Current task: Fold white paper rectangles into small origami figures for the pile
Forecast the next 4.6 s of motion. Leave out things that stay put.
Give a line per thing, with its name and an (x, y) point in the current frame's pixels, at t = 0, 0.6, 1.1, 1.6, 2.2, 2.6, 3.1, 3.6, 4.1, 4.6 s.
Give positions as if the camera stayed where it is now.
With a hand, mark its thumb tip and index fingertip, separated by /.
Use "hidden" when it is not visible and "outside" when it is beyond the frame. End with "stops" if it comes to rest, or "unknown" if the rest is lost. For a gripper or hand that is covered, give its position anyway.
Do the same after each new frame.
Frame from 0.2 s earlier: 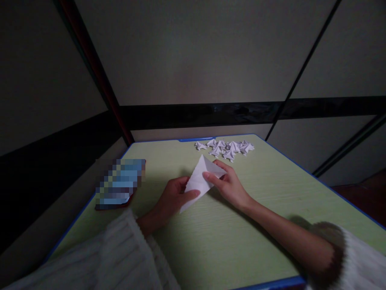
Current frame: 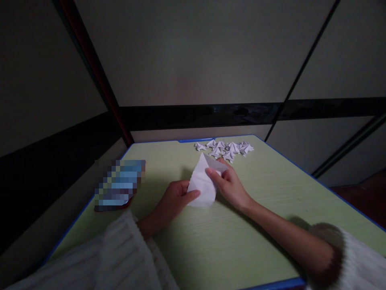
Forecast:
white paper sheet: (203, 182) (198, 188) (193, 195) (197, 202) (195, 203) (195, 208) (200, 204) (200, 204) (199, 203) (201, 207)
left hand: (203, 192)/(203, 193) (195, 185)/(193, 182) (192, 184)/(191, 178) (190, 181)/(196, 181) (198, 186)/(195, 194) (199, 188)/(194, 196) (199, 189)/(200, 193) (198, 191)/(201, 190) (196, 185)/(194, 194) (197, 187)/(197, 196)
right hand: (208, 170)/(213, 173) (200, 177)/(204, 188) (200, 180)/(205, 185) (207, 180)/(203, 181) (201, 182)/(201, 180) (197, 188)/(200, 187) (198, 186)/(205, 185) (204, 185)/(197, 183) (204, 187)/(197, 181) (198, 184)/(202, 189)

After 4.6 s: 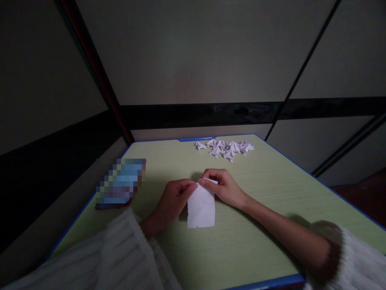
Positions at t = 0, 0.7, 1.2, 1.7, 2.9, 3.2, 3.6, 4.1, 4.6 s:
white paper sheet: (201, 205) (198, 199) (198, 203) (192, 204) (203, 210) (202, 204) (200, 206) (197, 200) (198, 201)
left hand: (198, 186)/(197, 195) (196, 182)/(191, 193) (196, 182)/(189, 194) (194, 181)/(187, 193) (200, 187)/(193, 197) (196, 182)/(194, 190) (201, 188)/(199, 194) (198, 183)/(195, 188) (198, 183)/(195, 190)
right hand: (198, 182)/(202, 188) (204, 172)/(209, 181) (208, 173)/(212, 178) (206, 178)/(202, 178) (206, 187)/(206, 190) (203, 183)/(204, 185) (197, 190)/(204, 184) (198, 187)/(196, 185) (200, 181)/(198, 185)

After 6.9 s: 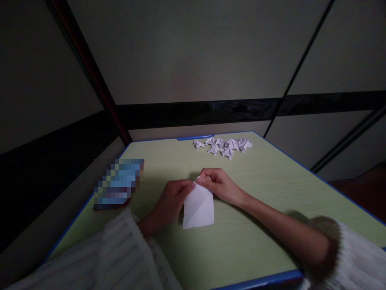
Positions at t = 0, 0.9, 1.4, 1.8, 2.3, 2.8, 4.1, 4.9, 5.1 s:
white paper sheet: (198, 206) (203, 183) (198, 183) (196, 187) (195, 190) (196, 191) (197, 188) (195, 187) (194, 185)
left hand: (196, 185)/(190, 198) (197, 187)/(194, 193) (194, 180)/(196, 191) (189, 179)/(184, 188) (188, 178)/(185, 188) (195, 179)/(196, 190) (191, 182)/(194, 190) (194, 178)/(196, 185) (191, 177)/(195, 183)
right hand: (195, 181)/(201, 187) (203, 173)/(209, 160) (198, 181)/(203, 168) (199, 180)/(197, 181) (203, 180)/(194, 182) (206, 183)/(195, 186) (203, 181)/(198, 181) (202, 186)/(192, 181) (198, 189)/(189, 183)

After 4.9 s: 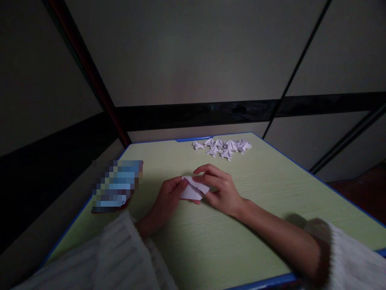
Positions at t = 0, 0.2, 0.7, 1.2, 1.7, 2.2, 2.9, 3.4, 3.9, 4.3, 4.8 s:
right hand: (201, 188)/(191, 183) (197, 191)/(188, 185) (194, 184)/(198, 186) (196, 183)/(198, 187) (194, 185)/(200, 194) (193, 190)/(201, 195) (189, 187)/(196, 196) (188, 189)/(195, 199) (188, 191)/(192, 203) (193, 183)/(200, 198) (196, 182)/(204, 200)

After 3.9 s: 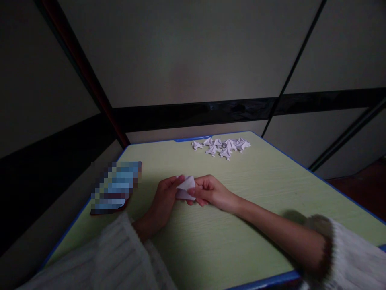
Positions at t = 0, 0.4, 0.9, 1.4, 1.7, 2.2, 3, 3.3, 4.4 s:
left hand: (188, 179)/(191, 187) (189, 185)/(194, 189) (190, 180)/(194, 191) (189, 181)/(190, 196) (188, 182)/(190, 197) (194, 185)/(195, 196) (194, 183)/(193, 186) (195, 186)/(194, 192) (182, 175)/(185, 183)
right hand: (187, 190)/(191, 202) (192, 182)/(199, 198) (195, 182)/(203, 200) (192, 184)/(200, 198) (193, 185)/(201, 197) (194, 182)/(202, 195) (195, 181)/(197, 186) (193, 182)/(199, 187) (196, 185)/(193, 177)

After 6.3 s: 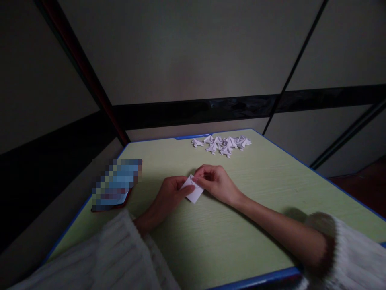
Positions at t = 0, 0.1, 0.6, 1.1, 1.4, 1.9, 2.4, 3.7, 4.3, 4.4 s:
white paper sheet: (192, 189) (192, 189) (192, 190) (191, 191) (194, 201) (189, 180) (192, 179) (187, 176) stops
left hand: (196, 186)/(197, 187) (196, 185)/(197, 189) (196, 187)/(195, 192) (196, 188)/(193, 192) (200, 196)/(196, 200) (194, 181)/(192, 188) (194, 185)/(191, 189) (191, 179)/(192, 179) stops
right hand: (192, 179)/(194, 182) (192, 179)/(194, 182) (192, 179)/(196, 180) (192, 179)/(196, 185) (191, 185)/(200, 191) (188, 190)/(197, 189) (196, 174)/(202, 167) (194, 176)/(196, 172) (194, 179)/(201, 169) (194, 178)/(201, 170)

